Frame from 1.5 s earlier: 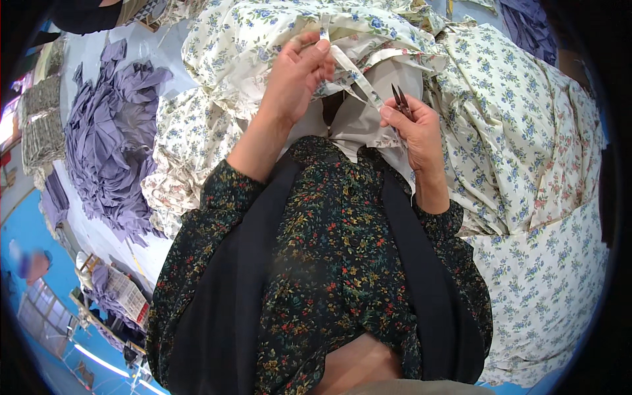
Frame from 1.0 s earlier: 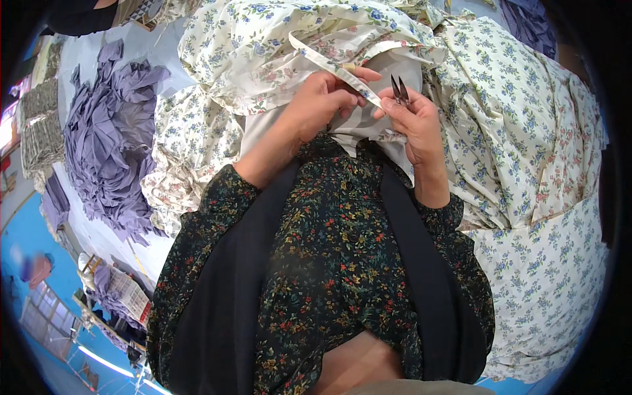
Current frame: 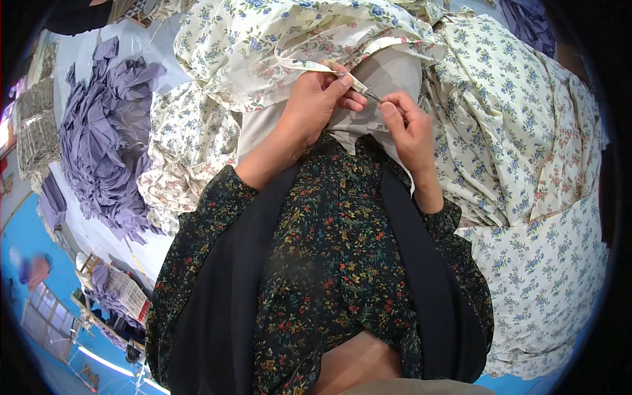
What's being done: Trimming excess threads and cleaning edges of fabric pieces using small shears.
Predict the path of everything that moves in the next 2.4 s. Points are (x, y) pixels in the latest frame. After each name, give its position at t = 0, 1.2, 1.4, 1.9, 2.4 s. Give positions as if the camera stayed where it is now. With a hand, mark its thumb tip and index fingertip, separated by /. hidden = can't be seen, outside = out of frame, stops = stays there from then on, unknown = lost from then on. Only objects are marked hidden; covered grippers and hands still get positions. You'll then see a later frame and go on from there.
small black thread shears: (381, 101) (383, 97) (372, 99) (380, 78) (454, 98)
white floral fabric cover with ties: (296, 39) (294, 40) (293, 40) (291, 39) (269, 58)
left hand: (350, 76)/(353, 77) (345, 82)/(348, 80) (345, 81)/(348, 81) (335, 172)/(340, 164) (334, 219)/(328, 208)
right hand: (388, 103)/(387, 105) (383, 98)/(383, 101) (377, 101)/(380, 104) (377, 75)/(378, 70) (421, 105)/(412, 93)

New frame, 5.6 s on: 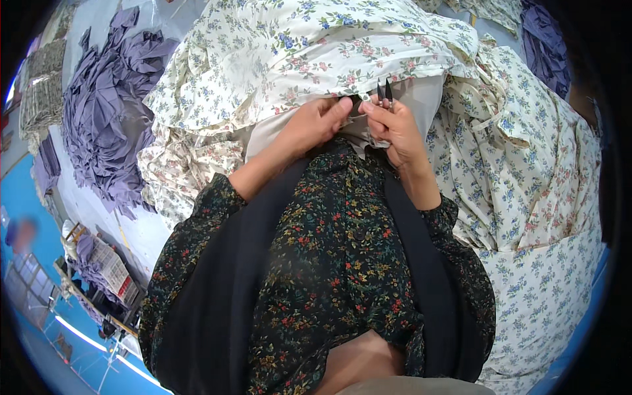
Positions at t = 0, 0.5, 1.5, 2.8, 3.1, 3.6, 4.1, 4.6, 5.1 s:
small black thread shears: (386, 98) (375, 92) (397, 93) (407, 108) (385, 101) (407, 100) (419, 94) (392, 82) (376, 77)
white floral fabric cover with ties: (306, 51) (304, 54) (302, 54) (301, 55) (300, 56) (295, 49) (296, 46) (293, 45) (294, 40)
left hand: (346, 107)/(338, 125) (342, 84)/(352, 95) (358, 95)/(357, 109) (360, 102)/(358, 115) (356, 109)/(353, 118) (349, 87)/(348, 81) (344, 89)/(345, 76) (349, 81)/(347, 78) (344, 66)/(345, 66)
right hand: (365, 105)/(366, 108) (371, 93)/(380, 88) (387, 100)/(382, 101) (394, 111)/(392, 112) (385, 105)/(380, 108) (392, 106)/(379, 105) (421, 96)/(404, 93) (390, 86)/(392, 88) (375, 81)/(380, 83)

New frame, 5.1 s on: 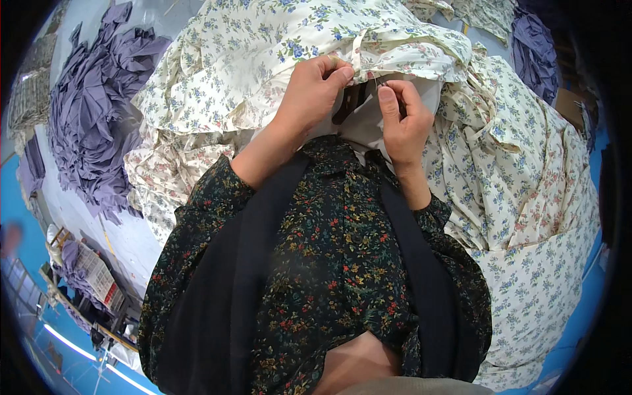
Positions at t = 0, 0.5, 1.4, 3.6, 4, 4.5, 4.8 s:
small black thread shears: (383, 86) (375, 84) (373, 82) (402, 128) (411, 105) (384, 116) (382, 116)
white floral fabric cover with ties: (301, 43) (298, 39) (300, 38) (314, 66) (311, 67) (306, 67) (304, 67)
left hand: (351, 72)/(351, 73) (351, 69)/(355, 73) (355, 71)/(359, 78) (379, 118)/(379, 127) (375, 120)/(377, 126) stops
right hand: (383, 90)/(386, 92) (373, 86)/(380, 83) (373, 87)/(369, 94) (390, 131)/(394, 128) (406, 110)/(401, 110) (385, 120)/(390, 113) (387, 119)/(391, 115)

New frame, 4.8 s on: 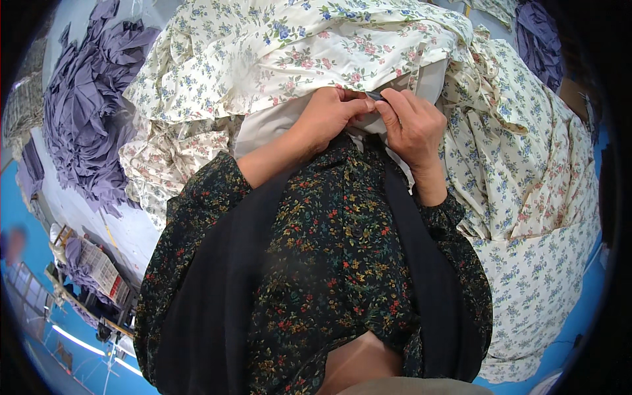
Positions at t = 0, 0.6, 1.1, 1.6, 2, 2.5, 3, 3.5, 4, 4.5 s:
small black thread shears: (379, 98) (396, 120) (421, 109) (398, 67) (383, 113) (390, 88) (368, 66) (382, 66) stops
white floral fabric cover with ties: (294, 47) (296, 40) (292, 42) (287, 27) (283, 27) (286, 27) (282, 25) (288, 23) (290, 19) (291, 18)
left hand: (372, 104)/(374, 107) (350, 85)/(343, 78) (353, 112)/(352, 97) (342, 60)/(346, 59) (342, 59)/(344, 58) (341, 60)/(345, 59) (344, 56)/(349, 57) (342, 59)/(349, 57) (336, 58)/(348, 56) (337, 56)/(349, 55)
right hand: (385, 101)/(390, 97) (382, 125)/(385, 118) (406, 117)/(406, 109) (388, 63)/(393, 51) (366, 112)/(365, 108) (375, 89)/(380, 85) (366, 70)/(376, 62) (379, 70)/(385, 69) stops

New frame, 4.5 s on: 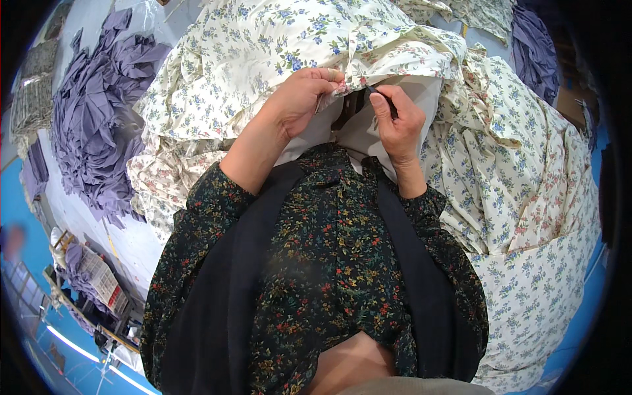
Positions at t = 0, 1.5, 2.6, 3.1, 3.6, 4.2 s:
small black thread shears: (378, 93) (363, 105) (360, 99) (382, 98) (393, 115) (411, 132)
white floral fabric cover with ties: (296, 47) (285, 54) (286, 55) (288, 54) (299, 68) (299, 55)
left hand: (337, 84)/(349, 83) (345, 88)/(350, 88) (346, 85)/(350, 87) (346, 87)/(350, 88) (345, 142)/(357, 138) (373, 118)/(386, 99)
right hand: (374, 95)/(379, 94) (360, 104)/(358, 92) (361, 103)/(371, 98) (377, 103)/(382, 100) (378, 125)/(376, 121) (400, 139)/(392, 139)

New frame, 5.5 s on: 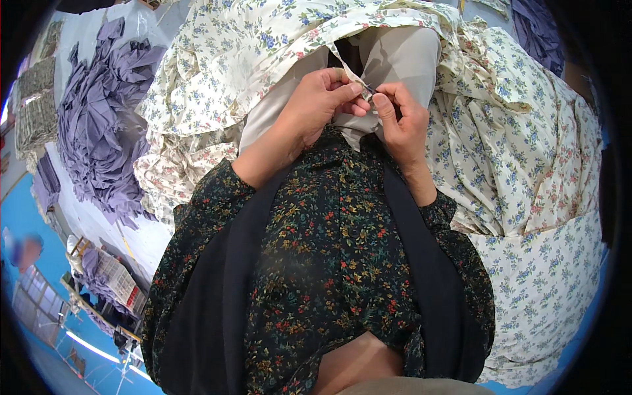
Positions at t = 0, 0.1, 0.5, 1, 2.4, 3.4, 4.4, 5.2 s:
small black thread shears: (374, 92) (374, 92) (375, 92) hidden (407, 96) (383, 99) (379, 54) (359, 39)
white floral fabric cover with ties: (272, 39) (272, 40) (272, 39) (272, 38) (268, 43) (276, 42) (251, 29) (270, 31)
left hand: (360, 85)/(364, 88) (361, 85)/(365, 88) (360, 84)/(365, 87) (360, 83)/(365, 87) (358, 84)/(354, 91) (364, 87)/(363, 90) (273, 46)/(275, 40) (298, 59)/(296, 55)

